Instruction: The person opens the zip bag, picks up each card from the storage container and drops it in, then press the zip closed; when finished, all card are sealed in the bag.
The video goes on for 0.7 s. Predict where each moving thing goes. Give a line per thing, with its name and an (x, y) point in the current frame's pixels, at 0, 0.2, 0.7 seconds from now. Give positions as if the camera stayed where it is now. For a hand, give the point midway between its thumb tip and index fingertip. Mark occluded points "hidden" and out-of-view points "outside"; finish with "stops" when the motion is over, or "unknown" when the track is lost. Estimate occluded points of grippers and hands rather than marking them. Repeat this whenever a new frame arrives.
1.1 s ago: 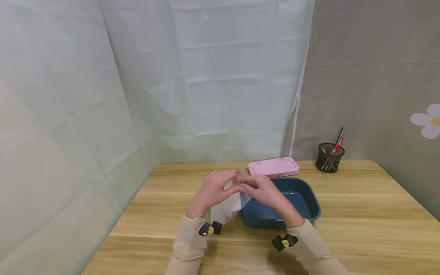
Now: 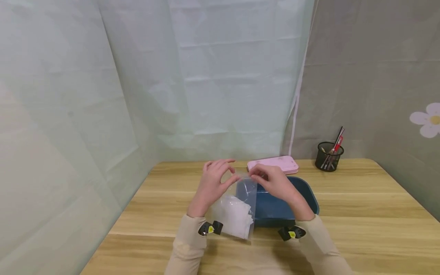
clear zip bag with white cards: (236, 209) (240, 200) (249, 199)
left hand: (229, 176) (221, 165) (222, 169)
right hand: (243, 177) (249, 170) (256, 166)

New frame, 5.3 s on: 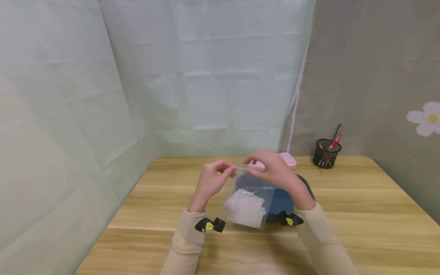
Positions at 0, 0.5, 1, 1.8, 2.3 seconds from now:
clear zip bag with white cards: (249, 197) (239, 195) (231, 195) (224, 190) (227, 190)
left hand: (229, 169) (222, 164) (215, 163) (204, 161) (205, 160)
right hand: (237, 169) (225, 168) (230, 173) (234, 179) (240, 177)

